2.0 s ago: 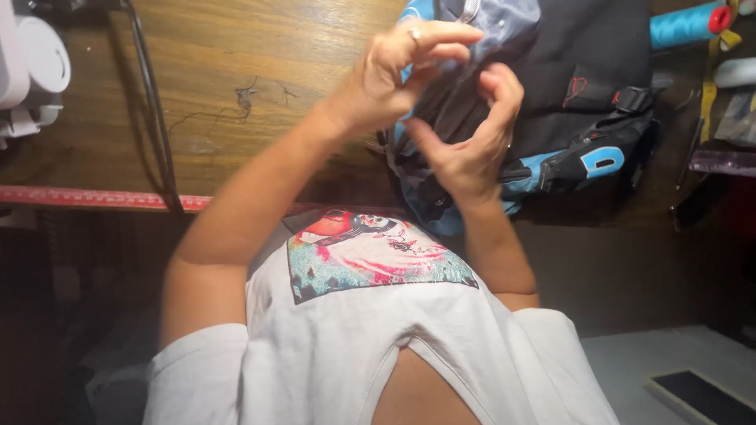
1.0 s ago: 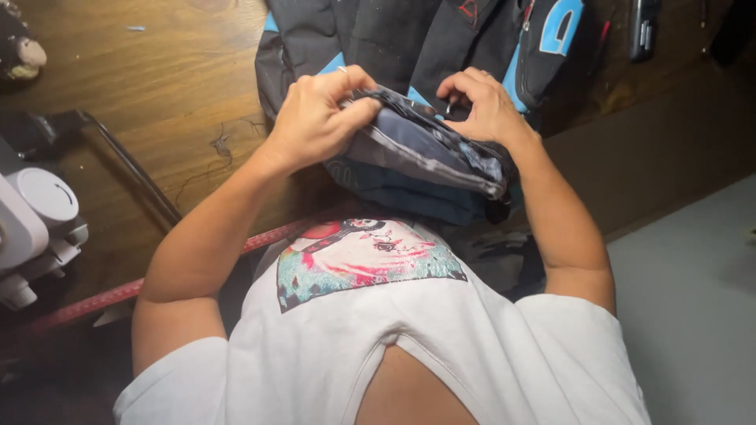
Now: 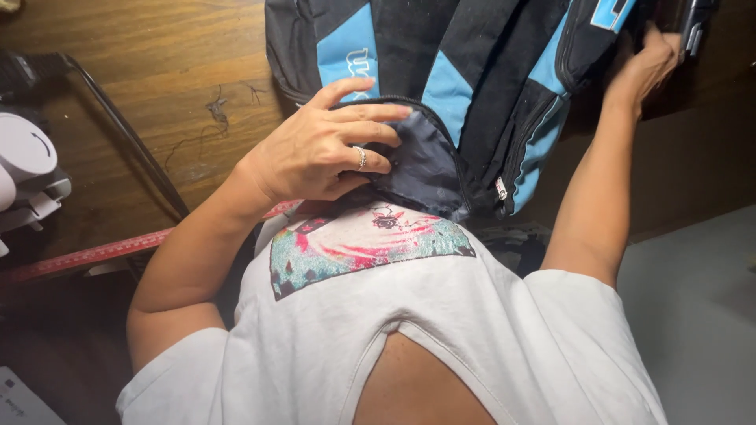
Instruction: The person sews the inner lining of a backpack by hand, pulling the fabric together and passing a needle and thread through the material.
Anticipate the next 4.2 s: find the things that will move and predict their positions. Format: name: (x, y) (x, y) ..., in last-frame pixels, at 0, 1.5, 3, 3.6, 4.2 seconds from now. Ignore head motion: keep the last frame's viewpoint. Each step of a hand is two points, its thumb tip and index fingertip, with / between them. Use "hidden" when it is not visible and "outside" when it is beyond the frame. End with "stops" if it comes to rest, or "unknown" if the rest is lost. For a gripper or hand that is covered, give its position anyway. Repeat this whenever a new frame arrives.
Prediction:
black and blue backpack: (425, 89) (420, 77) (415, 80) (410, 85) (408, 91)
left hand: (384, 167)/(381, 172) (404, 105)/(404, 91) (393, 111)/(383, 107) (385, 109)/(376, 108) (386, 116)/(379, 112)
right hand: (653, 27)/(650, 39) (436, 98)/(441, 102) (464, 72)/(463, 80) (420, 124)/(433, 124) (432, 124)/(427, 129)

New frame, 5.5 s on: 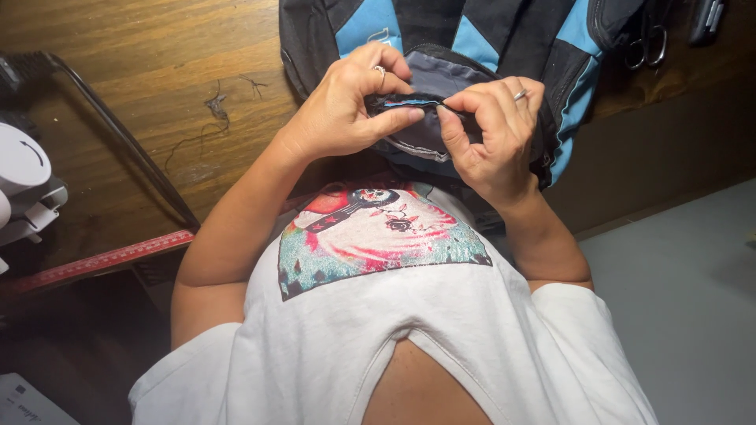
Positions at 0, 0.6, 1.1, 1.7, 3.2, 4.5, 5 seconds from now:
left hand: (420, 116)/(412, 98) (415, 112)/(419, 109) (415, 108)/(411, 100) (410, 89)/(397, 100) (423, 92)/(422, 95) (410, 108)/(416, 95) (412, 102)/(420, 95)
right hand: (443, 106)/(455, 109) (437, 107)/(456, 76) (434, 111)/(450, 88) (433, 127)/(445, 122) (484, 103)/(462, 99) (430, 120)/(431, 108) (428, 109)/(436, 105)

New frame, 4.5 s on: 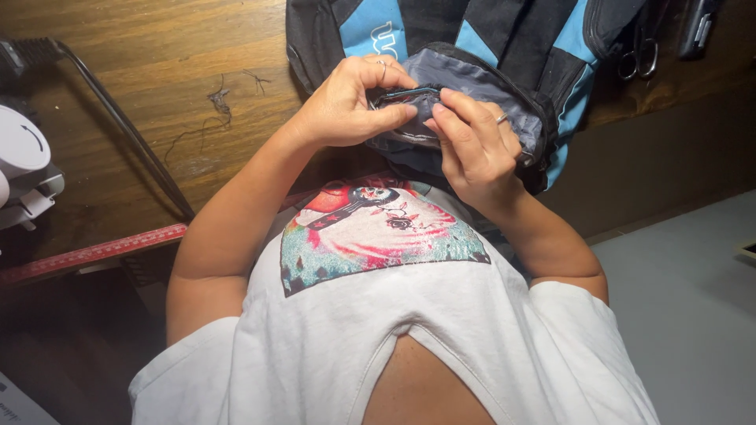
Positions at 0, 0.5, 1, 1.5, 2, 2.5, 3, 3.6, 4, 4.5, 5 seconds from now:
red-headed sewing pin: hidden hidden (445, 97) (448, 81) (450, 85) (439, 79) (434, 77) (439, 78) (447, 89) (433, 89) hidden
left hand: (415, 109)/(421, 96) (417, 103)/(425, 96) (428, 117)/(428, 95) (434, 121)/(430, 88) (430, 101)/(430, 82) (424, 99)/(432, 83) (424, 92)/(431, 76) (425, 100)/(432, 74) (428, 98)/(432, 78) (428, 100)/(433, 86) (441, 119)/(442, 89)
right hand: (435, 120)/(437, 108) (434, 109)/(442, 105) (451, 86)/(452, 95) (447, 64)/(452, 75) (440, 58)/(450, 65) (435, 63)/(446, 70) (437, 72)/(438, 76) (441, 67)/(444, 76) (443, 61)/(444, 72) (437, 80)/(438, 84) (485, 128)/(510, 111)

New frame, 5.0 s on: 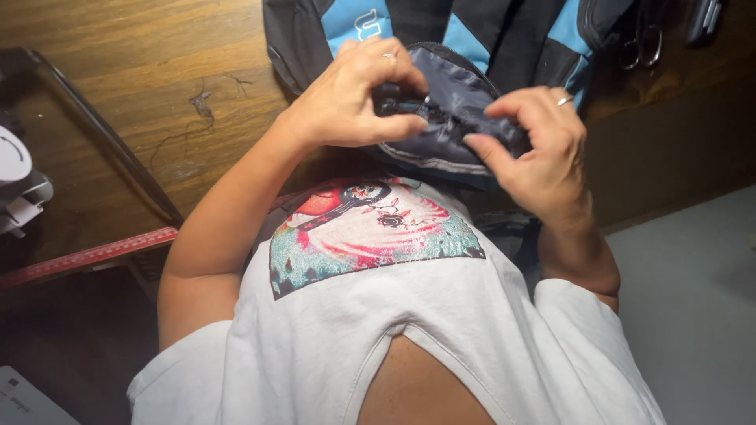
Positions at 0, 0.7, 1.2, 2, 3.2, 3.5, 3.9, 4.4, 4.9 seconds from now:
black and blue backpack: (428, 71) (423, 82) (425, 73) (425, 74) (428, 78) (427, 75) (426, 79) (430, 74) (443, 89)
left hand: (422, 125)/(423, 94) (430, 120)/(430, 107) (423, 88)/(415, 97) (425, 86)/(414, 97) (439, 111)/(445, 95) (451, 133)/(444, 111) (440, 127)/(447, 115) (437, 115)/(434, 114) (443, 111)/(437, 115)
right hand: (467, 133)/(492, 115) (481, 125)/(479, 128) (466, 112)/(459, 104) (458, 106)/(457, 113) (483, 134)/(484, 136) (491, 125)/(489, 124) (498, 140)/(489, 133) (494, 121)/(486, 119) (462, 128)/(465, 120)

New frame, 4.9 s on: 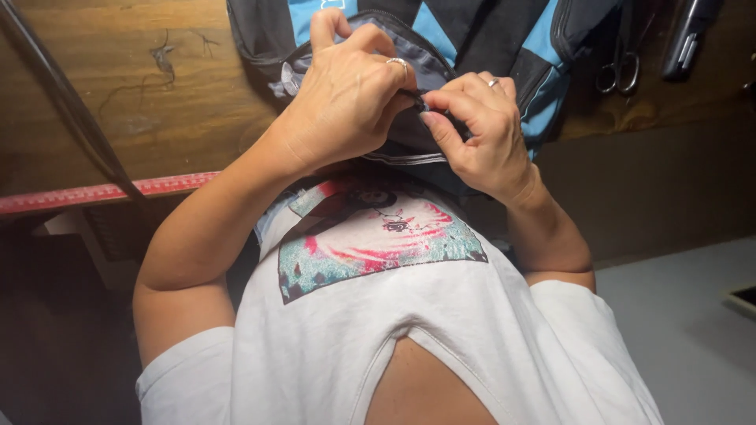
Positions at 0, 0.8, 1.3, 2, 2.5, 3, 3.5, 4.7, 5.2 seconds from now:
black and blue backpack: (408, 68) (415, 53) (401, 55) (401, 50) (399, 54) (403, 55) (395, 60) (397, 52) (411, 20)
left hand: (406, 92)/(399, 96) (401, 75)/(403, 61) (400, 66)/(404, 68) (389, 84)/(389, 77) (384, 86)/(386, 84) (375, 98)/(393, 67) (385, 102)/(389, 99) (396, 101)/(381, 93) (386, 71)/(379, 72)
right hand: (424, 113)/(428, 105) (412, 140)/(411, 130) (435, 105)/(432, 105) (431, 103)/(425, 92) (427, 88)/(429, 95) (415, 97)/(410, 83) (410, 95)/(415, 84) (402, 90)/(411, 90) (386, 69)/(394, 49)

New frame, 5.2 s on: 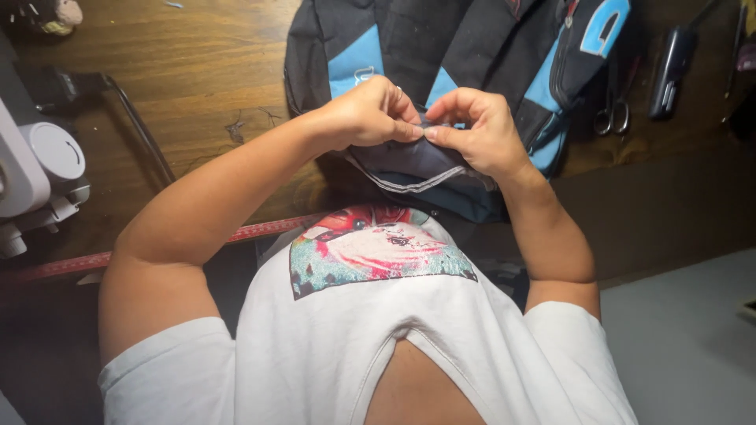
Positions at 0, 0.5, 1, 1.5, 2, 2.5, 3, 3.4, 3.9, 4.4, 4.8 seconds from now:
black and blue backpack: (443, 94) (429, 52) (419, 46) (425, 110) stops
white-headed sewing pin: hidden hidden hidden (421, 145) (439, 146) (439, 144) (438, 133) (435, 126) (434, 125) (434, 126) hidden
left hand: (423, 134)/(417, 135) (418, 144)/(420, 142) (420, 142)/(424, 141) (423, 137)/(420, 142) (429, 134)/(425, 139) (424, 129)/(421, 137) (424, 128)/(418, 134) (428, 132)/(424, 135) (424, 153)/(420, 138) (422, 149)/(424, 134) (406, 163)/(408, 148)
right hand: (423, 132)/(429, 117) outside outside (442, 136)/(442, 137) (451, 139)/(453, 142) (447, 144)/(455, 147) (441, 143)/(445, 144) (444, 124)/(447, 127) (435, 120)/(446, 121) (434, 125)/(439, 126) (432, 120)/(436, 123)

